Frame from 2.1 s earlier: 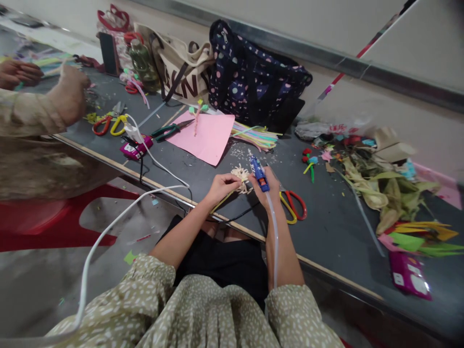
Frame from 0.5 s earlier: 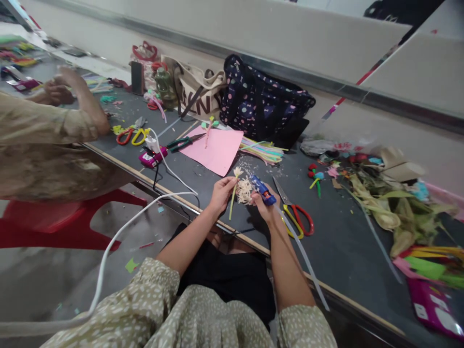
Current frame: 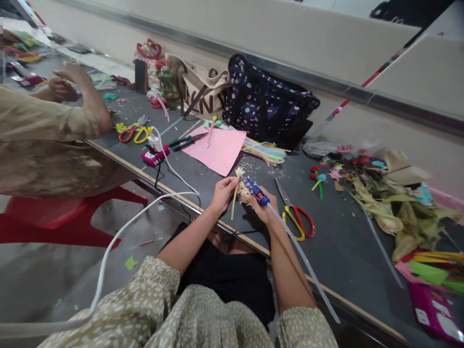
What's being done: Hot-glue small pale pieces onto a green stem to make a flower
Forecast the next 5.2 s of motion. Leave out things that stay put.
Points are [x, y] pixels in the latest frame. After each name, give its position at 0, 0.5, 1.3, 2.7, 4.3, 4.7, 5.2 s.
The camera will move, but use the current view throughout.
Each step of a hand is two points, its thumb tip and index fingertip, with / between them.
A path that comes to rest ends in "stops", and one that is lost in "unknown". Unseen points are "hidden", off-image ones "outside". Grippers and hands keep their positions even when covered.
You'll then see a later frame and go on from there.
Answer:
blue hot glue gun: [256, 191] [255, 190] [255, 192] [276, 187] [285, 185] stops
right hand: [247, 196]/[252, 197] [247, 196]/[252, 198] [246, 196]/[252, 199] [262, 188]/[263, 190] [270, 186]/[271, 183] stops

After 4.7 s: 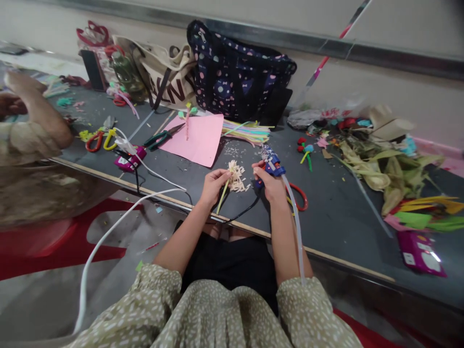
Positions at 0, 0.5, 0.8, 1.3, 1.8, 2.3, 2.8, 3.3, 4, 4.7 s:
blue hot glue gun: [271, 164] [270, 163] [264, 162] [255, 162] [253, 166] [251, 166] [251, 166] [266, 162] [258, 161] [256, 163]
left hand: [232, 173]/[232, 175] [232, 172]/[231, 174] [230, 171]/[229, 172] [227, 170]/[226, 171] [227, 171]/[227, 172] [227, 171]/[228, 171] [232, 173]/[230, 174] [235, 176]/[233, 178] [239, 178]/[236, 181] [239, 179]/[237, 181]

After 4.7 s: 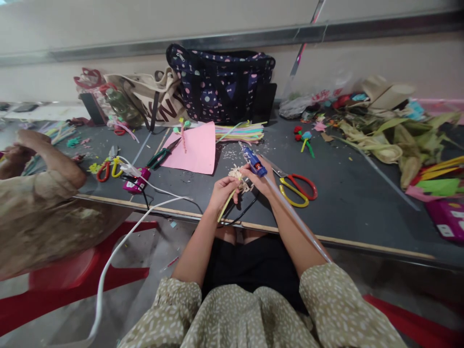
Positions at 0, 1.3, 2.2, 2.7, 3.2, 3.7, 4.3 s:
blue hot glue gun: [254, 161] [254, 161] [259, 161] [254, 163] [264, 158] [256, 167] [247, 177]
green stem with pale flower head: [230, 196] [231, 197] [231, 194] [229, 195] [229, 193] [226, 191] [222, 190]
left hand: [241, 181]/[239, 183] [240, 181]/[237, 182] [237, 179]/[234, 179] [237, 180]/[235, 181] [234, 178]/[233, 179] [227, 176]/[227, 176] [221, 174]/[223, 177]
right hand: [243, 170]/[246, 169] [243, 170]/[247, 169] [244, 168]/[249, 168] [242, 171]/[246, 170] [248, 163]/[254, 163] unknown

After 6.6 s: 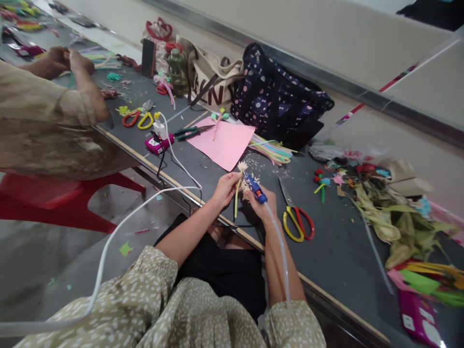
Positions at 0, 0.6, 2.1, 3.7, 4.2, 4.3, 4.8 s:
blue hot glue gun: [256, 189] [256, 189] [265, 186] [266, 194] [274, 194] [271, 195] [283, 190]
right hand: [245, 191]/[250, 194] [246, 191]/[250, 195] [255, 186]/[258, 191] [261, 199]/[264, 199] [265, 201]/[269, 199] [262, 202]/[266, 200] [269, 196]/[275, 194]

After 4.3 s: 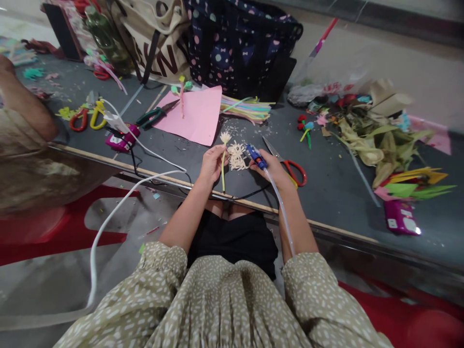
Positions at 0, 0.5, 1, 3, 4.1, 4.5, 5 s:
blue hot glue gun: [256, 157] [266, 148] [266, 136] hidden [257, 141] [256, 140] [277, 137]
left hand: [228, 145]/[225, 150] [228, 145]/[225, 151] [234, 149]/[229, 155] [242, 153]/[235, 159] [242, 153]/[235, 158] [242, 153]/[235, 158] [235, 149]/[231, 154]
right hand: [250, 166]/[253, 163] [254, 158]/[259, 154] [250, 145]/[255, 144] unknown

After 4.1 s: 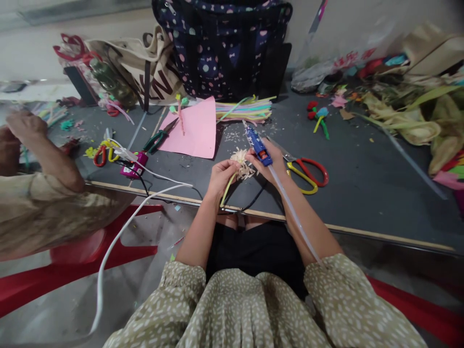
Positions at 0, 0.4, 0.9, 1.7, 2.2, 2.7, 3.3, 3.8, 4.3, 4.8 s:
blue hot glue gun: [258, 147] [257, 146] [279, 139] [269, 146] [251, 160] [247, 164] stops
green stem with pale flower head: [231, 179] [231, 179] [232, 176] [223, 175] stops
left hand: [243, 163]/[238, 168] [243, 163]/[238, 168] [234, 161]/[233, 165] [226, 159]/[225, 162] [221, 158]/[221, 161] stops
right hand: [248, 157]/[252, 154] [247, 157]/[252, 153] [260, 143]/[265, 145] [255, 148]/[258, 150] [242, 170]/[245, 169] [239, 174]/[244, 173] stops

